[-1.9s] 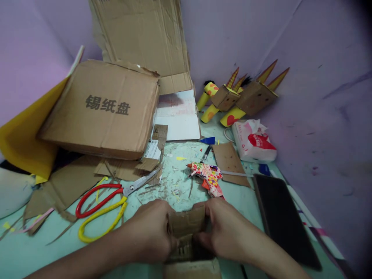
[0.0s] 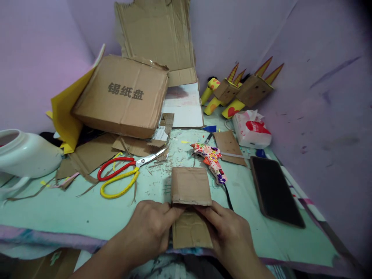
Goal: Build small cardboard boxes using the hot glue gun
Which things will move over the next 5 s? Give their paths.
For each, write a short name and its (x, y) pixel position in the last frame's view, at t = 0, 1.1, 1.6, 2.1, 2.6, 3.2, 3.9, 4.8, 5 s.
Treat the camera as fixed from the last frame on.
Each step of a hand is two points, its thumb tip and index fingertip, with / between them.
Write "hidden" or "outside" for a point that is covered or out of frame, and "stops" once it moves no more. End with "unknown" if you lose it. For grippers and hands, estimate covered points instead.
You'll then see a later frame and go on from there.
small brown cardboard box: (191, 198) (190, 197) (192, 196) (196, 187) (196, 181) (184, 185) (180, 191) (193, 191) (196, 192)
left hand: (166, 223)/(182, 210) (164, 223)/(174, 217) (169, 221)/(182, 213) (188, 199)/(197, 180) (192, 173)/(189, 147) (181, 159)/(171, 153) (180, 172)/(175, 165) (193, 175)/(187, 168) (194, 173)/(185, 179)
right hand: (207, 219)/(191, 205) (212, 232)/(198, 216) (212, 230)/(198, 215) (215, 204)/(215, 212) (207, 206)/(217, 169) (189, 182)/(188, 154) (189, 187)/(189, 165) (175, 218)/(189, 161) (185, 217)/(190, 162)

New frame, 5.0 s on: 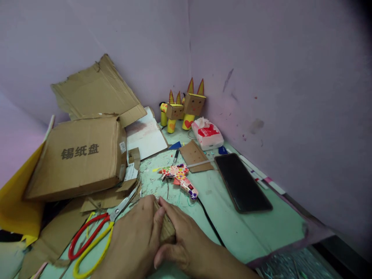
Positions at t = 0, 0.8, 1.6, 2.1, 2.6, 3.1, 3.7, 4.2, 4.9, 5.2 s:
small brown cardboard box: (166, 228) (153, 239) (161, 238) (158, 240) (155, 244) (150, 242) (146, 260) (149, 254) outside outside
left hand: (159, 209)/(158, 215) (159, 196)/(154, 215) (163, 206)/(147, 222) (163, 206)/(147, 221) (162, 206)/(148, 218) (147, 208)/(138, 223) (135, 252)/(129, 259) (144, 260)/(137, 245) outside/(139, 270) outside/(152, 251)
right hand: (146, 272)/(156, 196) (162, 221)/(156, 202) (170, 219)/(168, 206) (166, 221)/(162, 203) (147, 267)/(167, 207) (157, 267)/(159, 213) (156, 252)/(151, 227) (148, 275)/(148, 237) outside/(143, 263) (156, 276)/(147, 247)

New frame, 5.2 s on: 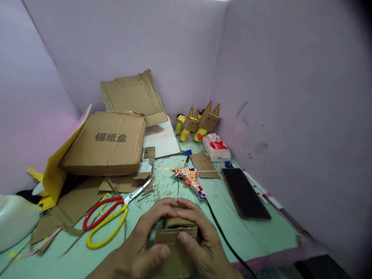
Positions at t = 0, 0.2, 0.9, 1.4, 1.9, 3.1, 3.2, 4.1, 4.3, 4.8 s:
small brown cardboard box: (176, 245) (175, 246) (173, 219) (171, 216) (154, 200) (146, 194) (147, 195) stops
floral-patterned hot glue gun: (189, 177) (189, 177) (189, 177) (189, 177) (189, 177) (200, 204) (200, 203) (196, 206) stops
left hand: (168, 256)/(178, 218) (168, 242)/(175, 217) (169, 195)/(166, 200) (171, 195)/(167, 196) (150, 179)/(151, 182) (139, 174)/(140, 182) (140, 175)/(140, 183) (143, 177)/(143, 182) stops
right hand: (181, 237)/(174, 215) outside/(170, 217) (168, 199)/(168, 199) (166, 196)/(167, 194) (201, 173)/(202, 170) (190, 222)/(189, 217) (189, 222)/(187, 216) (183, 224)/(183, 211) (185, 222)/(188, 197) (183, 224)/(187, 196)

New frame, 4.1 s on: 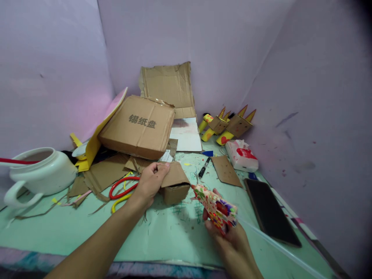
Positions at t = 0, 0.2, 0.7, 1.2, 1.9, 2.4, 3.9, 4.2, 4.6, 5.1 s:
floral-patterned hot glue gun: (217, 207) (217, 208) (217, 209) (217, 211) (212, 214) (210, 216) (205, 218) (215, 219) (208, 219) (236, 204)
right hand: (204, 220)/(204, 207) (205, 219)/(209, 195) (204, 220)/(209, 195) (203, 222)/(204, 198) (202, 225)/(200, 205) (197, 226)/(200, 200) (192, 229)/(193, 206) (202, 230)/(199, 216) (199, 229)/(199, 208) (221, 212)/(214, 204)

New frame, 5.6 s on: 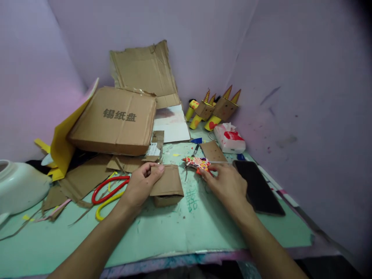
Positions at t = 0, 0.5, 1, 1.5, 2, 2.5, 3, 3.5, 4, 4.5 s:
left hand: (168, 166)/(162, 169) (166, 169)/(163, 170) (162, 170)/(164, 169) (164, 172)/(164, 170) (164, 173)/(160, 165) (151, 206)/(169, 202) (153, 203)/(163, 201) (151, 205)/(162, 201) (153, 204)/(162, 202) (157, 201)/(162, 202)
right hand: (201, 168)/(205, 173) (171, 183)/(166, 170) (167, 188)/(165, 173) (167, 190)/(167, 176) (168, 192)/(167, 176) (167, 192)/(168, 175) (171, 189)/(171, 173) (173, 188)/(176, 171) (177, 203)/(174, 199) (177, 202)/(175, 200)

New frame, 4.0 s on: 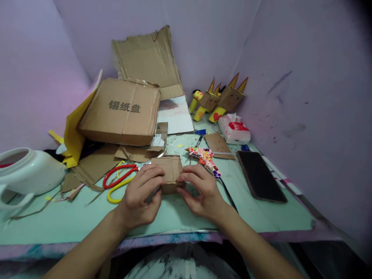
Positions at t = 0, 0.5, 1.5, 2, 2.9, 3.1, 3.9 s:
left hand: (159, 187)/(167, 185) (163, 185)/(167, 185) (162, 183)/(167, 188) (162, 183)/(166, 189) (162, 183)/(166, 185) (162, 184)/(165, 184) (163, 169)/(156, 152)

